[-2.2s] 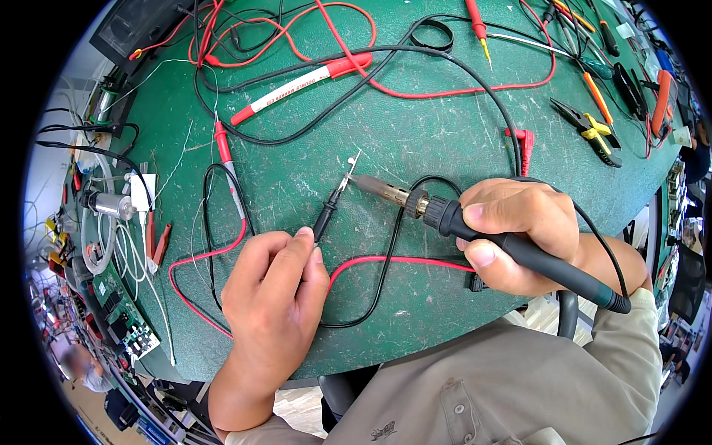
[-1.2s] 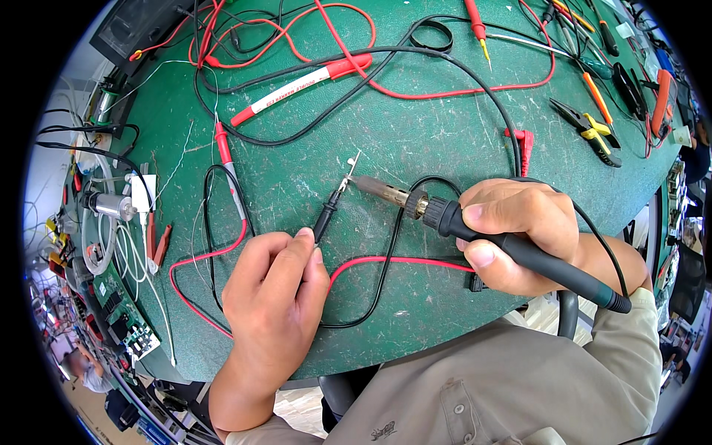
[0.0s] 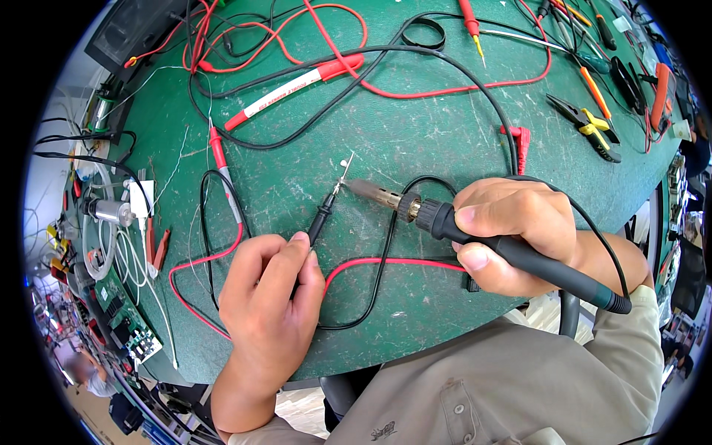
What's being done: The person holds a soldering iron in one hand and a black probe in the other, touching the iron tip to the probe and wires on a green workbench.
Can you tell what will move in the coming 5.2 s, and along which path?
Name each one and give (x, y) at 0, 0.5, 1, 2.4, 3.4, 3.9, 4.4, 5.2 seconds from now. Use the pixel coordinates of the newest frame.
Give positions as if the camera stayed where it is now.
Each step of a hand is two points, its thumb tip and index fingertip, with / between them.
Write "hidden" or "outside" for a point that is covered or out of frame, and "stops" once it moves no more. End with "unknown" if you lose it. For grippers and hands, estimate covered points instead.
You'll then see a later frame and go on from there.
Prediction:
black soldering iron: (493, 239) (492, 240) (495, 238) (507, 231) (511, 227) (516, 221) (544, 167) (541, 161)
black test probe with lead: (317, 226) (317, 226) (317, 225) (316, 223) (318, 224) (313, 226) (306, 224) (282, 213)
left hand: (304, 258)/(305, 237) (305, 258)/(305, 234) (305, 257)/(305, 233) (301, 258)/(301, 233) (304, 256)/(306, 233) (300, 262)/(296, 240) (299, 263)/(291, 236) (273, 247)/(299, 220)
right hand: (455, 256)/(462, 226) (456, 254)/(462, 227) (457, 254)/(468, 226) (471, 249)/(482, 211) (475, 243)/(485, 209) (483, 243)/(495, 200) (539, 177)/(532, 127) (532, 169)/(528, 127)

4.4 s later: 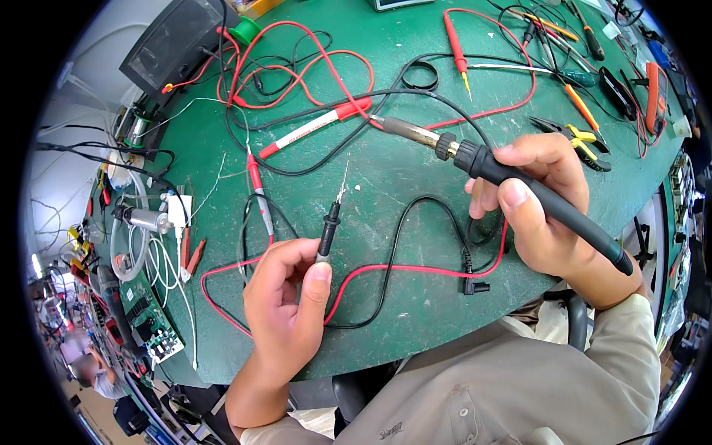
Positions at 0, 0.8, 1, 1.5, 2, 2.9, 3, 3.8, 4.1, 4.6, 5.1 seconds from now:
black soldering iron: (512, 180) (512, 176) (518, 176) (537, 157) (536, 158) (535, 166) (537, 162) (536, 160) (542, 148) (541, 139) (540, 141)
black test probe with lead: (327, 237) (308, 226) (310, 220) (307, 240) (313, 246) (299, 243) (293, 233) (295, 227) (315, 208) stops
left hand: (320, 268)/(314, 247) (300, 251)/(321, 232) (301, 244)/(317, 228) (290, 252)/(291, 237) (300, 259)/(297, 245) (281, 252)/(278, 237) (281, 246)/(281, 234) (281, 225)/(261, 223) (298, 196)/(283, 187) (305, 199)/(294, 190) (306, 199)/(286, 198)
right hand: (508, 189)/(500, 149) (504, 183)/(499, 150) (501, 175)/(495, 145) (507, 145)/(502, 121) (508, 151)/(499, 124) (507, 159)/(500, 128) (509, 157)/(502, 128) (507, 150)/(496, 126) (507, 130)/(495, 112) (506, 121)/(496, 104) (504, 122)/(495, 105)

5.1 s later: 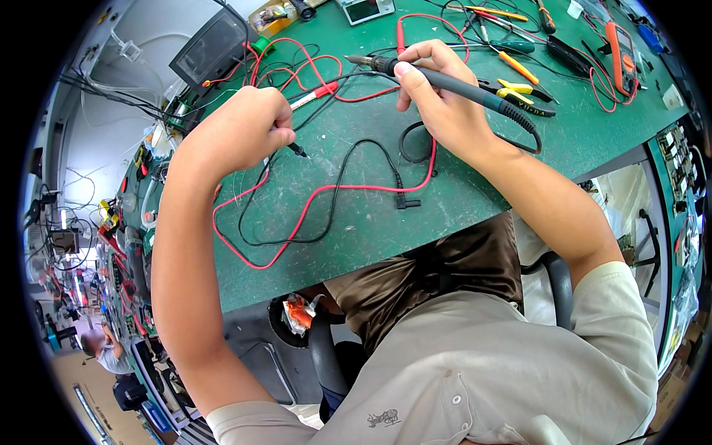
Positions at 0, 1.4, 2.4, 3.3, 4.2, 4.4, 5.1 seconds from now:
black soldering iron: (439, 80) (445, 68) (444, 63) (409, 138) (428, 98) (406, 87) (406, 108)
black test probe with lead: (294, 147) (267, 121) (279, 155) (235, 190) (277, 171) (291, 166) (306, 166)
left hand: (286, 137)/(274, 136) (257, 140)/(270, 127) (276, 169)/(269, 159) (271, 176)/(261, 169) (270, 179)/(270, 175) (284, 176)/(284, 169) (295, 179)/(295, 165)
right hand: (397, 69)/(400, 64) (415, 58)/(411, 51) (421, 58)/(400, 54) (389, 172)/(370, 111) (384, 91)/(352, 104) (421, 52)/(381, 75) (402, 117)/(401, 102)

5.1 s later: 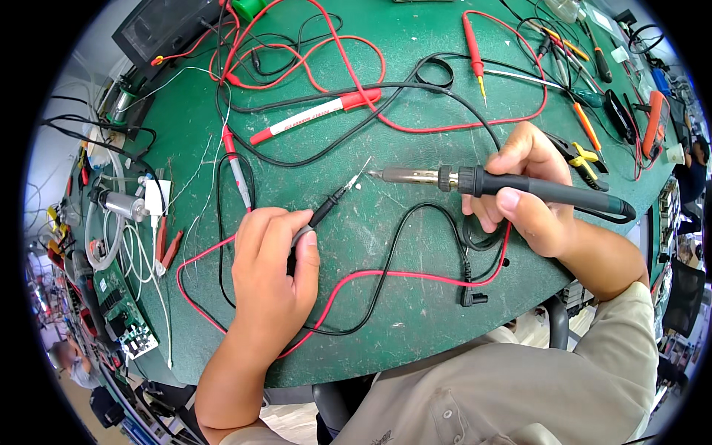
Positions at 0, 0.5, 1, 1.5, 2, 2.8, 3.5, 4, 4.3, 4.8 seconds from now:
black soldering iron: (508, 185) (506, 189) (500, 201) (500, 201) (494, 207) stops
left hand: (300, 235)/(300, 217) (306, 232)/(307, 213) (309, 242)/(315, 214) (298, 243)/(305, 219) (299, 246)/(307, 223) (300, 246)/(306, 223) (303, 251)/(308, 225) stops
right hand: (500, 197)/(500, 171) (498, 199)/(492, 173) (480, 211)/(481, 187) (480, 212)/(481, 187) (475, 229)/(472, 196) (469, 227)/(469, 197) (471, 228)/(469, 197) (468, 227)/(466, 200) (471, 230)/(468, 200) (466, 222)/(467, 194)

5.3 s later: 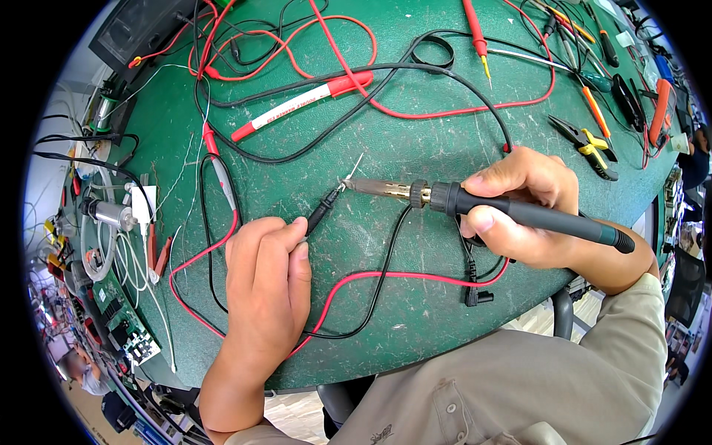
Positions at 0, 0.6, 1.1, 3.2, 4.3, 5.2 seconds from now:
black soldering iron: (497, 207) (501, 204) (496, 210) (497, 217) (492, 230) (495, 228)
right hand: (472, 223)/(473, 192) (484, 213)/(477, 186) (472, 221)/(474, 194) (481, 224)/(475, 197) (470, 240)/(472, 214) (472, 237)/(474, 212)

